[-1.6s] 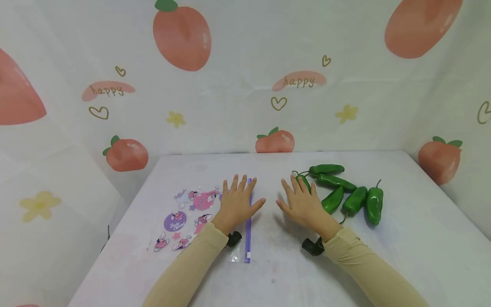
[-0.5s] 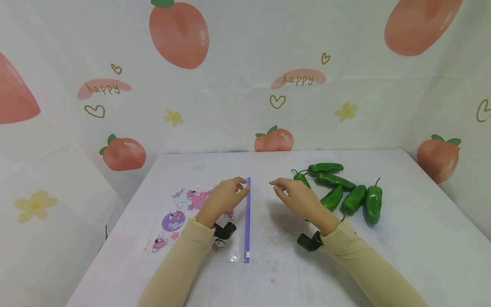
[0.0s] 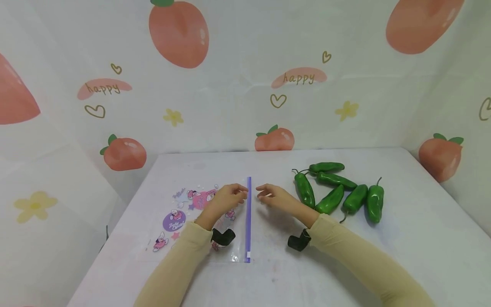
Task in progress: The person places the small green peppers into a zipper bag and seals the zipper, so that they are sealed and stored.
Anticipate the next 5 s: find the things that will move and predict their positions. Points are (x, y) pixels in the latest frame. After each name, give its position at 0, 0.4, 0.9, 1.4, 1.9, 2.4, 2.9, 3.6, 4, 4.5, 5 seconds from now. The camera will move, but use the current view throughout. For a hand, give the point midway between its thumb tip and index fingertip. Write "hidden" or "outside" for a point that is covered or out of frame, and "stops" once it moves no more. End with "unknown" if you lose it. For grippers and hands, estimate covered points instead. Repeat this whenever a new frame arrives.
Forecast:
left hand: (244, 194) (243, 196) (244, 198) (248, 201) (243, 200) (245, 205) (243, 202) (230, 186) (226, 181) (230, 188) (233, 192)
right hand: (255, 195) (250, 200) (247, 204) stops

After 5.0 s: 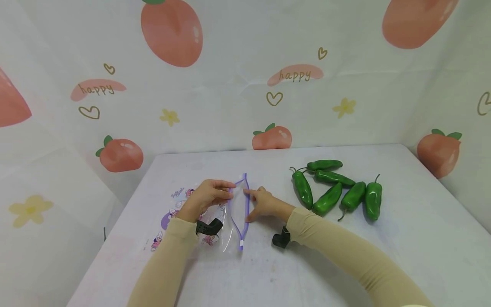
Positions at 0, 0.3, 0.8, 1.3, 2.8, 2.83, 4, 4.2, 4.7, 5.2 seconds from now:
small green pepper: (302, 188) (302, 188) (302, 188) (302, 188) (302, 190) (302, 190) (302, 189) (301, 189) (302, 180) (299, 177)
right hand: (242, 206) (242, 206) (242, 206) (248, 199) (300, 177) (300, 177) (297, 185) (297, 184) (297, 175) (294, 173)

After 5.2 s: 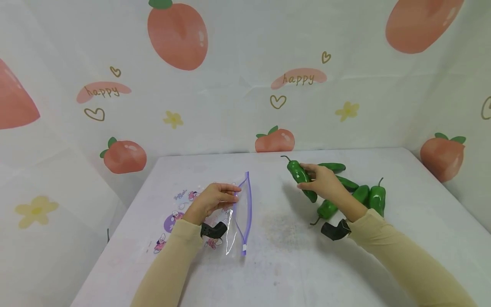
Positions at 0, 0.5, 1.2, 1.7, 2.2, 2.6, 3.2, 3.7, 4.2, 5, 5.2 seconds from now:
small green pepper: (302, 180) (297, 186) (284, 203) (273, 216) (264, 225) (259, 227) (257, 225) (255, 221) (249, 217) (236, 219) (234, 220)
right hand: (297, 175) (293, 182) (279, 201) (267, 215) (258, 227) (255, 230) (256, 229) (259, 222) (257, 217) (250, 218) (248, 218)

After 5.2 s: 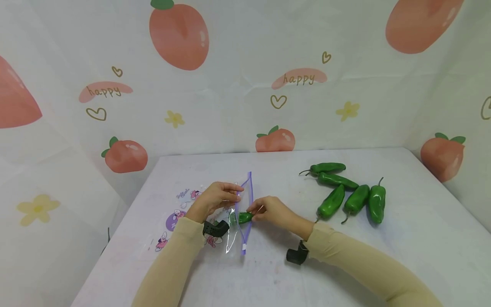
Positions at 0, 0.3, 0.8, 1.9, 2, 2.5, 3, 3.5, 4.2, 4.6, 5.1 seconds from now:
right hand: (248, 217) (247, 221) (246, 227) (259, 192) (264, 186) (296, 168) (326, 161) (347, 165) (361, 178) (367, 185) (372, 194)

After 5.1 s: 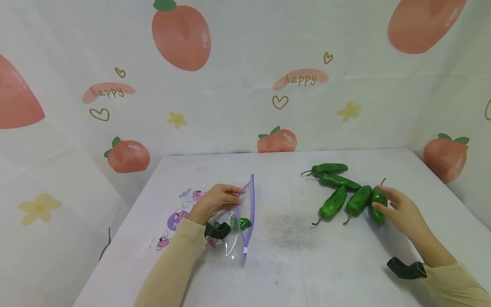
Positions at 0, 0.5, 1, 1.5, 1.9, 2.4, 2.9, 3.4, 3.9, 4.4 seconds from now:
small green pepper: (378, 206) (378, 206) (378, 205) (377, 203) (378, 203) (380, 203) (384, 200) (385, 195) (375, 187) (364, 185)
right hand: (374, 194) (376, 201) (380, 200) (381, 202) (381, 202) (383, 202) (387, 201) (388, 196) (379, 188) (366, 187)

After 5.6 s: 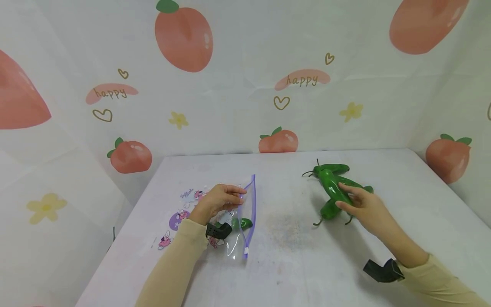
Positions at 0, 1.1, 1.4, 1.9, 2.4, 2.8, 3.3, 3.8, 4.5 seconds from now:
small green pepper: (335, 190) (309, 201) (303, 205) (292, 215) (284, 224) (279, 226) (273, 230) (270, 230) (263, 228)
right hand: (337, 194) (312, 207) (305, 211) (294, 220) (284, 230) (279, 233) (274, 236) (272, 235) (266, 233)

